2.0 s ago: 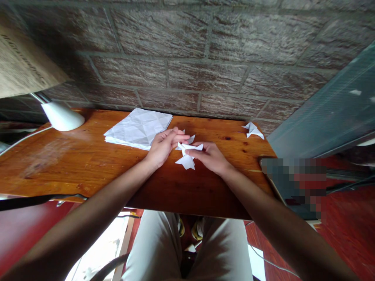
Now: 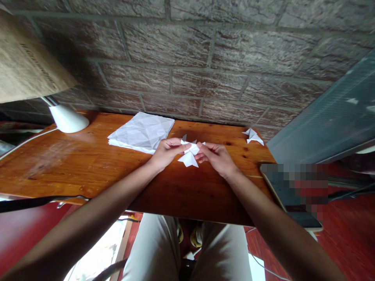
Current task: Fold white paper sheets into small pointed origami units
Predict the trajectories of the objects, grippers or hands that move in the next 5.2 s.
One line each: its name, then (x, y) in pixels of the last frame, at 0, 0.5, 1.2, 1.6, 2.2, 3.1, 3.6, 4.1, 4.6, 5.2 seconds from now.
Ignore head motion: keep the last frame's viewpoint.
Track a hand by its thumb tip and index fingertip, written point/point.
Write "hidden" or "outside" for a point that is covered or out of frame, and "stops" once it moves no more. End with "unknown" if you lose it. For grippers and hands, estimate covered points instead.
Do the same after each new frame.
left hand: (192, 145)/(189, 147) (191, 147)/(192, 138) (190, 148)/(189, 144) (191, 148)/(190, 143) (193, 146)/(192, 144) (193, 144)/(190, 146) (194, 144)/(188, 146) (191, 147)/(190, 144) (191, 144)/(191, 140) (195, 146)/(194, 146)

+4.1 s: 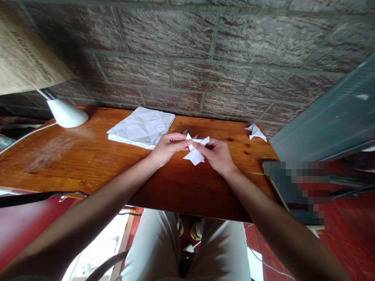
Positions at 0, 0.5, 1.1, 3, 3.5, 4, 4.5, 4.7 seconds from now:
white pointed origami unit: (195, 149) (196, 150) (196, 149) (219, 132) stops
white pointed origami unit: (190, 134) (190, 134) (190, 134) (193, 136) (198, 132) (199, 138) (189, 149) (194, 140)
left hand: (192, 142)/(191, 140) (191, 139)/(191, 135) (195, 142)/(195, 142) (188, 137)/(184, 134) (195, 144)/(190, 135) (190, 142)/(191, 140) (192, 140)/(189, 136) (195, 145)/(196, 141)
right hand: (192, 144)/(193, 146) (193, 144)/(195, 146) (195, 143)/(195, 146) (203, 146)/(208, 131) (201, 141)/(204, 139) (198, 143)/(196, 140) (193, 149)/(191, 153) (197, 142)/(196, 146)

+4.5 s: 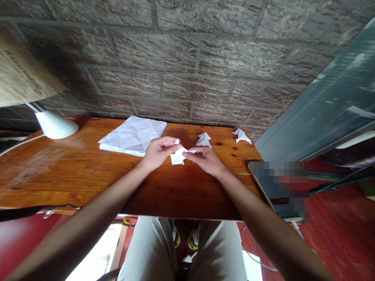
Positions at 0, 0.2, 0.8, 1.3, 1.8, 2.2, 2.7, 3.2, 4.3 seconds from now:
white pointed origami unit: (204, 140) (204, 140) (204, 140) (204, 140) (226, 138) (229, 137) (226, 132) (226, 132) (223, 134)
white pointed origami unit: (179, 154) (184, 145) (193, 150) (204, 141) (207, 138) (212, 134) (210, 131) (211, 131) (207, 132)
left hand: (182, 146)/(179, 142) (185, 150)/(186, 146) (186, 152)/(185, 142) (186, 153)/(188, 145) (203, 144)/(206, 141) (208, 138)/(209, 136) (205, 136)/(206, 134) (205, 135)/(207, 135) (153, 138)/(152, 138)
right hand: (183, 154)/(182, 157) (186, 147)/(186, 151) (200, 144)/(198, 138) (229, 137)/(230, 137) (227, 143)/(225, 138) (229, 142)/(226, 137) (226, 138)/(223, 136) (222, 136)/(223, 135) (236, 138)/(243, 135)

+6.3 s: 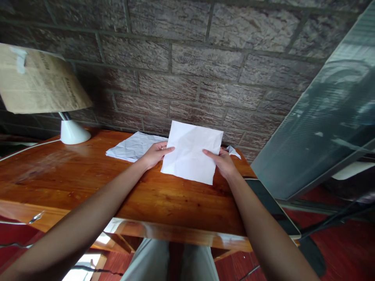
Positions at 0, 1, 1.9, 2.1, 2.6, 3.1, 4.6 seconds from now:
creased white paper sheet: (192, 152) (187, 173) (184, 169) (180, 173) (170, 188) (175, 186) (200, 156)
left hand: (176, 149)/(177, 146) (169, 142)/(177, 145) (183, 161)/(178, 164) (185, 161)/(183, 162) (186, 154)/(183, 162) (184, 151)/(180, 160) (190, 171)/(191, 169)
right hand: (204, 151)/(204, 147) (202, 164)/(206, 164) (202, 151)/(197, 152) (195, 162)/(193, 160) (188, 163)/(189, 169) (190, 158)/(190, 164) (206, 147)/(204, 147)

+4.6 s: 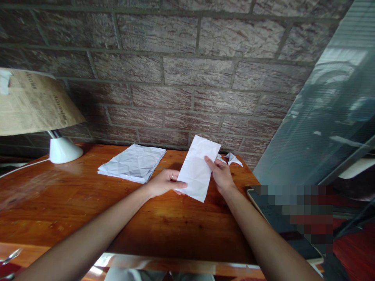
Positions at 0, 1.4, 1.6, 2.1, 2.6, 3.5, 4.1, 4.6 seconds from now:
creased white paper sheet: (198, 168) (182, 193) (183, 181) (179, 160) (181, 173) (192, 187) (192, 181) (196, 189)
left hand: (188, 186)/(190, 183) (170, 154)/(175, 162) (166, 151)/(167, 150) (183, 155)/(189, 151) (181, 160)/(189, 166) (184, 165)/(184, 167) (179, 161)/(177, 160) (177, 165)/(175, 162)
right hand: (205, 157)/(202, 157) (184, 176)/(182, 178) (189, 167)/(189, 168) (184, 168)/(179, 157) (191, 167)/(191, 163) (188, 169)/(188, 167) (191, 172)/(190, 166) (198, 176)/(198, 171)

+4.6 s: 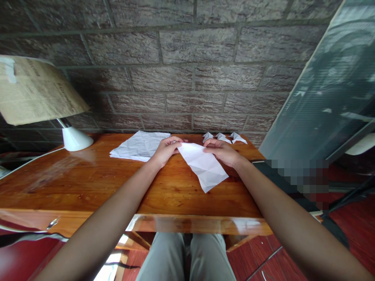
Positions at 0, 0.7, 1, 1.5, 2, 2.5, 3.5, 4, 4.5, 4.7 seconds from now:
creased white paper sheet: (203, 164) (206, 163) (207, 163) (195, 161) (191, 165) (192, 162) (194, 162) (203, 174) stops
left hand: (184, 143)/(181, 141) (189, 150)/(189, 147) (189, 152)/(188, 147) (183, 141)/(178, 131) (181, 134)/(184, 137) (185, 139)/(182, 139) (180, 134)/(177, 140) (191, 156)/(191, 150) (190, 152)/(189, 153) (197, 158)/(197, 161)
right hand: (204, 151)/(204, 148) (205, 153)/(201, 146) (205, 151)/(201, 147) (198, 154)/(194, 155) (194, 156)/(196, 161) (195, 156)/(196, 159) (195, 153)/(198, 158) (197, 163)/(199, 165) (199, 164)/(196, 162) (198, 163)/(196, 161)

